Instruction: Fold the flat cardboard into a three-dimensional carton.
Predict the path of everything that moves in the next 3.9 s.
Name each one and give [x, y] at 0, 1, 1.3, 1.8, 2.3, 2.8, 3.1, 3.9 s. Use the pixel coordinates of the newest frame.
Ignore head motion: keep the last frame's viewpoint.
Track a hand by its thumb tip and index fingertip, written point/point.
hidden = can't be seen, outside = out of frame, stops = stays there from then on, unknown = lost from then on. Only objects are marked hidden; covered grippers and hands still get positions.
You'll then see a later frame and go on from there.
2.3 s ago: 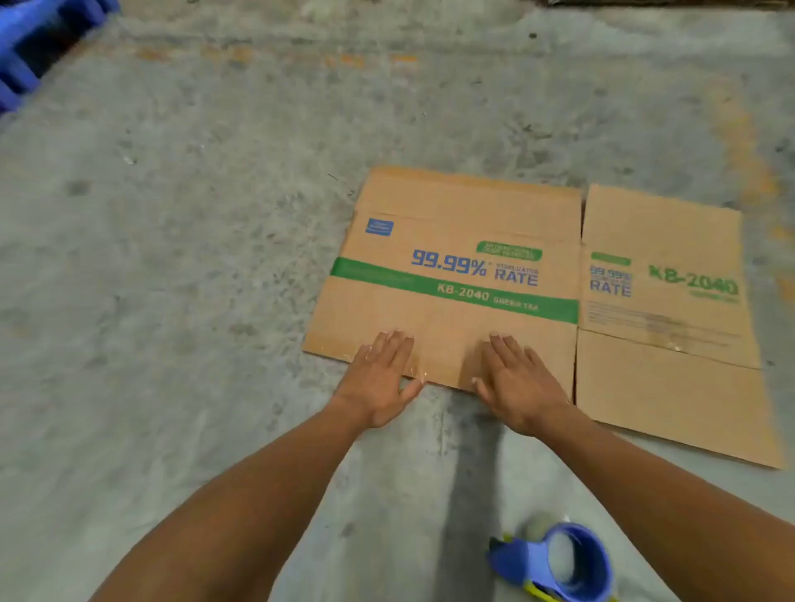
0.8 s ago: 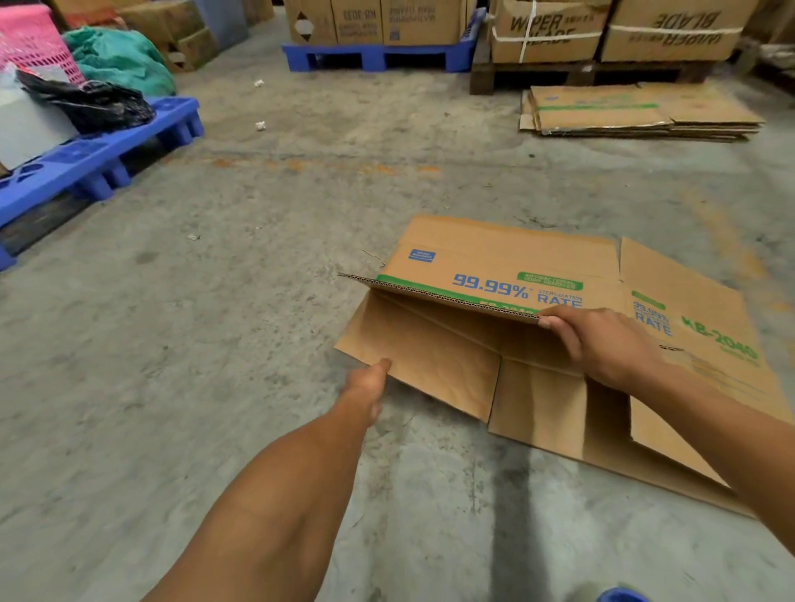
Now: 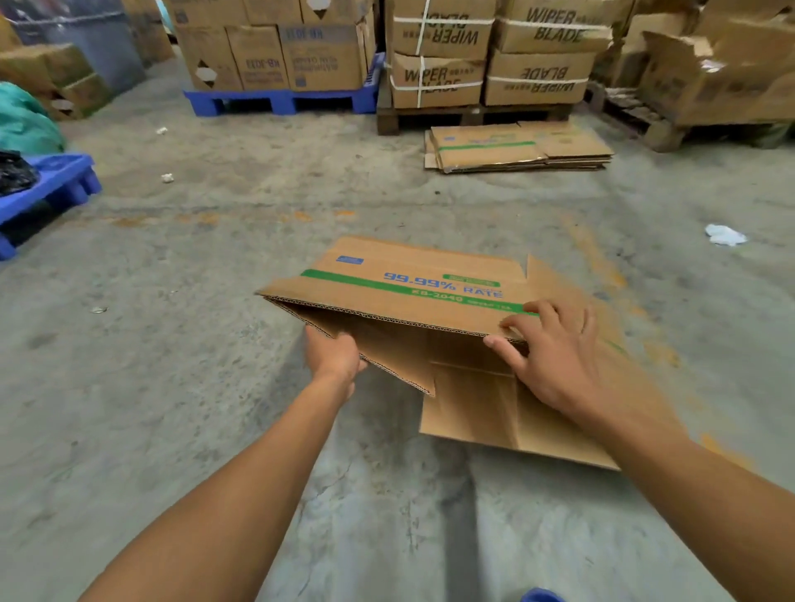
brown cardboard carton with green stripe: [472, 341] [463, 320] [461, 316] [456, 315] [466, 313] [476, 326] [463, 312] [453, 382]
left hand: [338, 339]/[331, 323] [296, 252]/[278, 232] [319, 235]/[312, 209] [349, 301]/[331, 216] [346, 327]/[345, 241] [356, 329]/[357, 241] [360, 319]/[353, 224] [386, 385]/[371, 351]
right hand: [492, 336]/[506, 331] [595, 236]/[605, 264] [620, 211]/[625, 243] [639, 321]/[622, 217] [590, 264]/[583, 223] [610, 269]/[603, 226] [602, 255]/[587, 209] [535, 370]/[535, 355]

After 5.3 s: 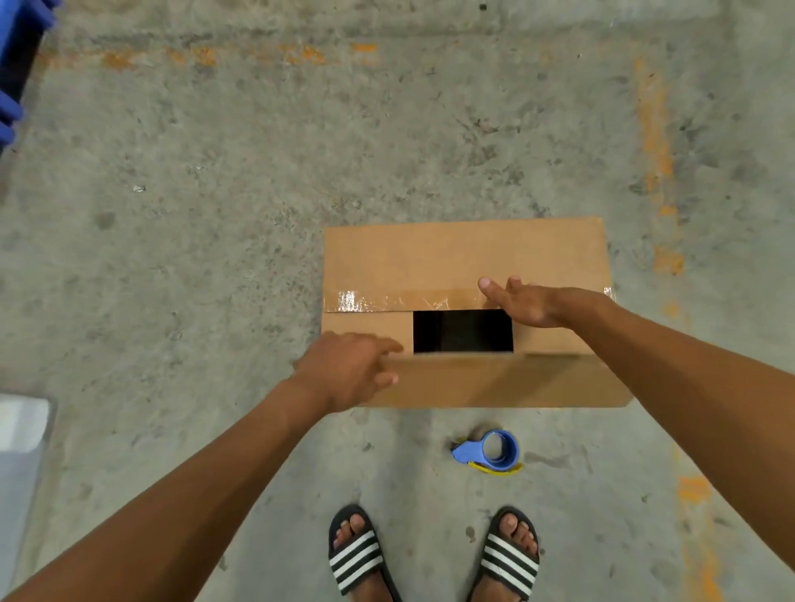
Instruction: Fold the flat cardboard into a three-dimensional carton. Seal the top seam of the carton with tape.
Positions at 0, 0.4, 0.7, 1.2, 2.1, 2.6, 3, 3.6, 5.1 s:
blue and yellow tape dispenser: [489, 452] [489, 452] [489, 452] [489, 452] [473, 440] [417, 399] [382, 297] [382, 295] [450, 286]
left hand: [399, 374]/[402, 340] [395, 327]/[360, 290] [392, 327]/[363, 290] [382, 325]/[352, 292] [396, 341]/[367, 298] [370, 336]/[355, 300] [372, 334]/[338, 291] [323, 295]/[336, 296] [307, 296]/[316, 300]
right hand: [475, 279]/[501, 289] [495, 321]/[499, 289] [505, 326]/[530, 287] [434, 406]/[428, 389] [472, 459]/[479, 435] [408, 409]/[414, 398] [339, 279]/[382, 287] [337, 275]/[378, 285] [398, 274]/[438, 265]

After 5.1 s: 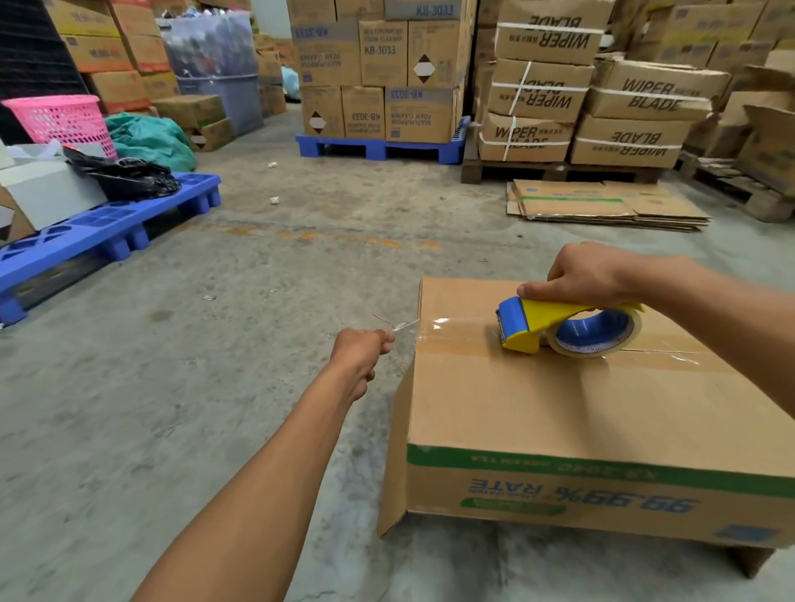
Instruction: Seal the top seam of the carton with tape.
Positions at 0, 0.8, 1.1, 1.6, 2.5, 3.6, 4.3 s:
blue and yellow tape dispenser: [569, 325] [564, 326] [573, 326] [598, 379] [721, 411] [613, 442] [624, 435]
left hand: [384, 336]/[394, 342] [481, 343]/[461, 305] [505, 360]/[470, 318] [478, 411]/[449, 373] [521, 432]/[498, 390] [505, 452]/[489, 404] [535, 459]/[516, 412]
right hand: [514, 286]/[552, 300] [506, 293]/[557, 303] [511, 293]/[561, 305] [540, 344]/[592, 348] [651, 366]/[699, 385] [544, 392]/[563, 387] [572, 389]/[559, 388]

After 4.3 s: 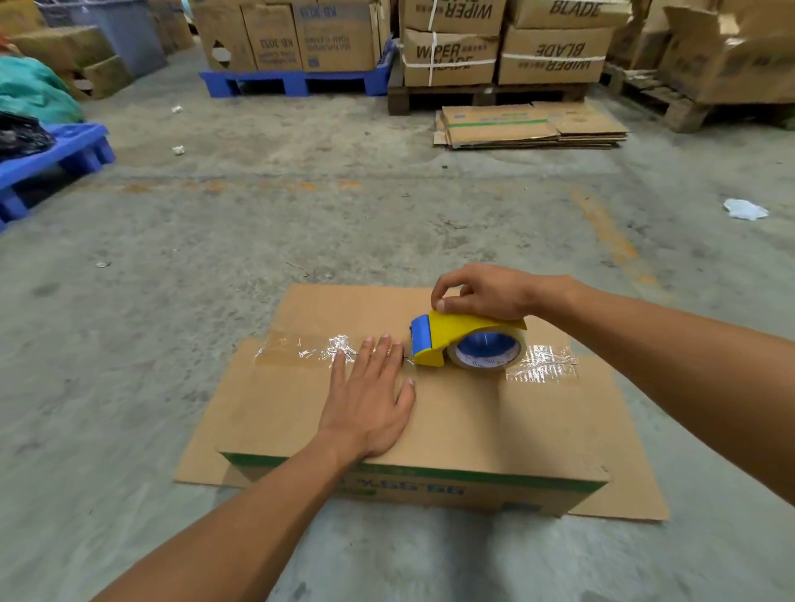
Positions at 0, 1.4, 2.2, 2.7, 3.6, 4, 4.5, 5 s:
blue and yellow tape dispenser: [468, 340] [584, 343] [581, 351] [665, 367] [673, 416] [678, 402] [650, 341] [650, 302]
left hand: [408, 377]/[396, 336] [413, 380]/[398, 336] [523, 395]/[505, 340] [527, 396]/[507, 343] [616, 401]/[579, 369] [610, 393]/[588, 361] [584, 327]/[579, 321] [584, 276]/[584, 289]
right hand: [434, 304]/[428, 306] [582, 343]/[545, 316] [569, 352]/[539, 327] [656, 372]/[622, 343] [645, 408]/[633, 379] [655, 381]/[648, 358] [634, 318]/[634, 302] [643, 299]/[643, 263]

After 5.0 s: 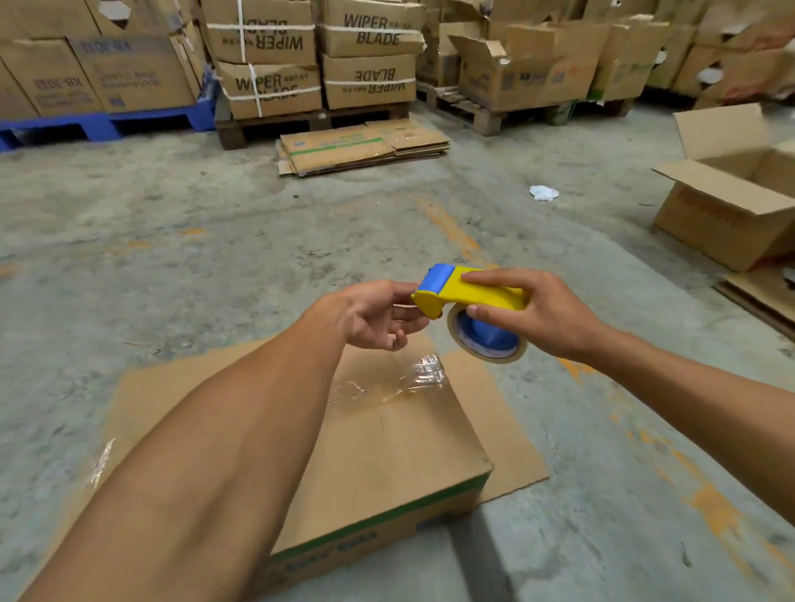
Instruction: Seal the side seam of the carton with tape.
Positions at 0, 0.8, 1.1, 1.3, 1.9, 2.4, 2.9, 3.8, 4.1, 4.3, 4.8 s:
blue and yellow tape dispenser: [475, 310] [511, 467] [509, 459] [508, 462] [509, 466] [500, 420] [505, 436] [490, 443] stops
left hand: [425, 293]/[428, 305] [379, 270]/[376, 281] [423, 290]/[413, 298] [482, 359]/[457, 364] [466, 378]/[453, 379] [439, 300]/[429, 307] [416, 285]/[408, 292] [406, 288]/[404, 297] [416, 290]/[412, 298] [415, 296]/[409, 305] [415, 288]/[412, 298]
right hand: [467, 310]/[461, 277] [496, 452]/[488, 411] [497, 454]/[491, 412] [497, 455]/[491, 413] [497, 453]/[493, 414] [491, 427]/[493, 377] [505, 459]/[498, 394] [482, 452]/[483, 402] [481, 458]/[481, 406] [485, 459]/[483, 406] [487, 454]/[480, 403]

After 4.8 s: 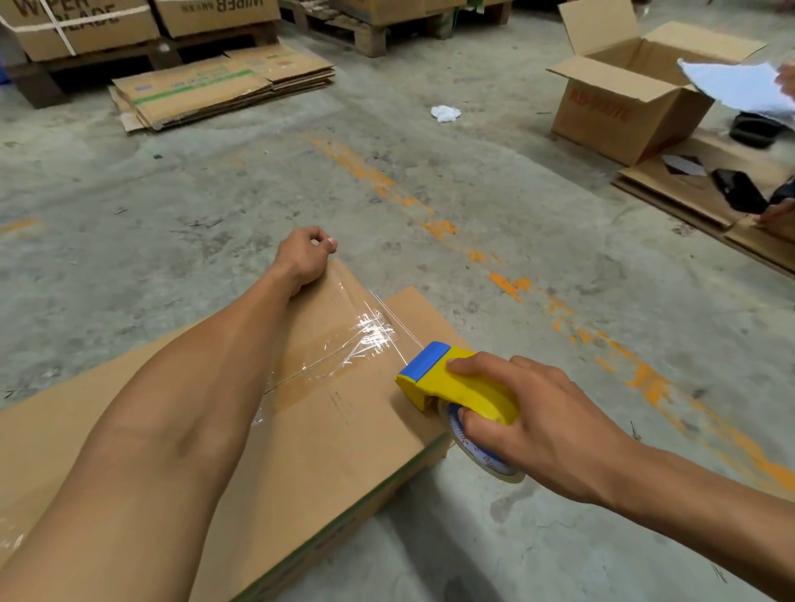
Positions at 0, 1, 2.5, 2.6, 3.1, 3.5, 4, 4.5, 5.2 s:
blue and yellow tape dispenser: [460, 401] [465, 405] [528, 497] [527, 500] [511, 497] outside [563, 461] [531, 388] [509, 368]
left hand: [334, 238]/[333, 251] [391, 341]/[393, 302] [398, 369]/[411, 325] [398, 369]/[411, 325] [401, 371]/[412, 326] [413, 374]/[412, 328] [466, 420]/[459, 391] [461, 385]/[448, 396] [352, 268]/[348, 269]
right hand: [464, 412]/[442, 354] [461, 399]/[446, 351] [528, 524]/[503, 452] [529, 533]/[507, 459] [514, 524]/[493, 466] outside/[522, 597] [517, 432]/[518, 422] [492, 356]/[498, 349] [474, 339]/[478, 334]

